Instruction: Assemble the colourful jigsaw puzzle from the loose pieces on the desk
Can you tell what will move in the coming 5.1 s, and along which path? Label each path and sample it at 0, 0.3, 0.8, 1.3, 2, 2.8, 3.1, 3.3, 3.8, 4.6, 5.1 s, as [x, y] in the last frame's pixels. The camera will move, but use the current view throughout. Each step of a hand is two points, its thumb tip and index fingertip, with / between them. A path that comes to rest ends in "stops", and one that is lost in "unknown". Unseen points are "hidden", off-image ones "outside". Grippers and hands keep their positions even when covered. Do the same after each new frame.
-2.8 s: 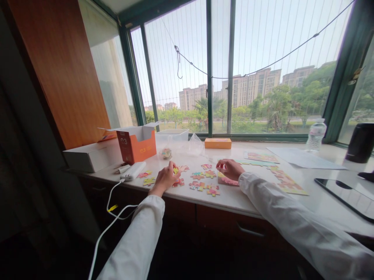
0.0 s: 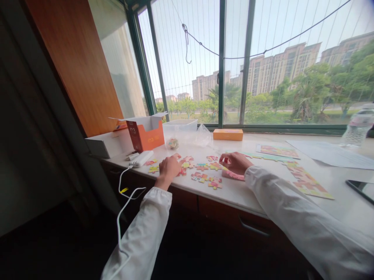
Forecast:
left hand: [186, 162]/[181, 159] [182, 173]/[178, 168] [190, 170]/[188, 176] [194, 170]/[190, 183] [193, 172]/[190, 185] [192, 171]/[191, 184] [193, 170]/[189, 184] [193, 169]/[189, 183] [192, 169]/[188, 182] [191, 171]/[187, 185] [190, 172]/[186, 185]
right hand: [221, 163]/[220, 164] [222, 165]/[220, 165] [220, 165]/[219, 167] [216, 167]/[217, 168] [211, 184]/[213, 179] [212, 190]/[214, 180] [212, 189]/[213, 179] [212, 188]/[213, 180] [213, 179]/[215, 178] [208, 156]/[216, 154] [208, 162]/[213, 155]

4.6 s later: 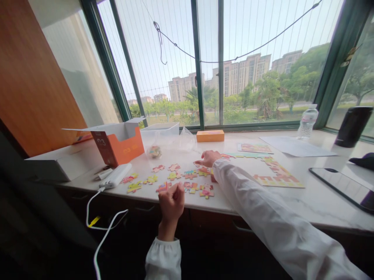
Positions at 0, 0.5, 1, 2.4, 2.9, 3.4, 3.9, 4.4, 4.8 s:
red and pink jigsaw piece: [197, 163] [196, 162] [196, 163] [215, 157] stops
left hand: [181, 184]/[177, 201] [180, 186]/[176, 202] [181, 182]/[177, 198] [208, 161]/[213, 159] stops
right hand: [195, 162]/[203, 159] [196, 168]/[199, 160] [196, 168]/[197, 158] [217, 157]/[219, 156] [217, 157]/[219, 156] [217, 157]/[219, 156] [217, 159]/[219, 157] [217, 160]/[219, 157] [220, 158]/[219, 156]

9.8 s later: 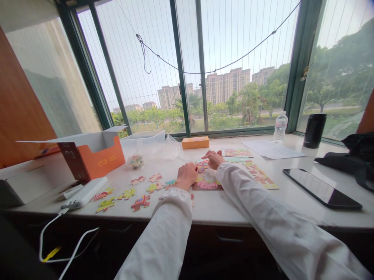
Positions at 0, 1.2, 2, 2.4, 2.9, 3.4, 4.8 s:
left hand: [195, 170]/[197, 170] [194, 170]/[195, 171] [194, 170]/[195, 171] [192, 170]/[194, 170] [195, 168]/[195, 164] [193, 168]/[195, 170] [210, 251]/[207, 217]
right hand: [209, 162]/[201, 162] [202, 166]/[200, 165] [201, 167]/[201, 167] [200, 167]/[200, 166] [200, 168]/[200, 166] [200, 168]/[200, 166] [196, 184]/[198, 178]

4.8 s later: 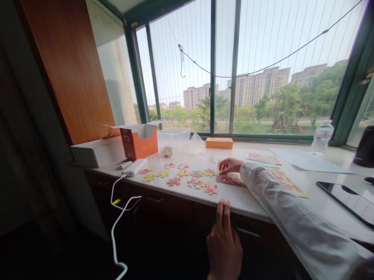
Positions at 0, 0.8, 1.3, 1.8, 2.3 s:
right hand: [219, 176]/[220, 172] [219, 177]/[219, 174] [272, 185]/[268, 186] [290, 188]/[285, 187] [293, 186]/[289, 187]

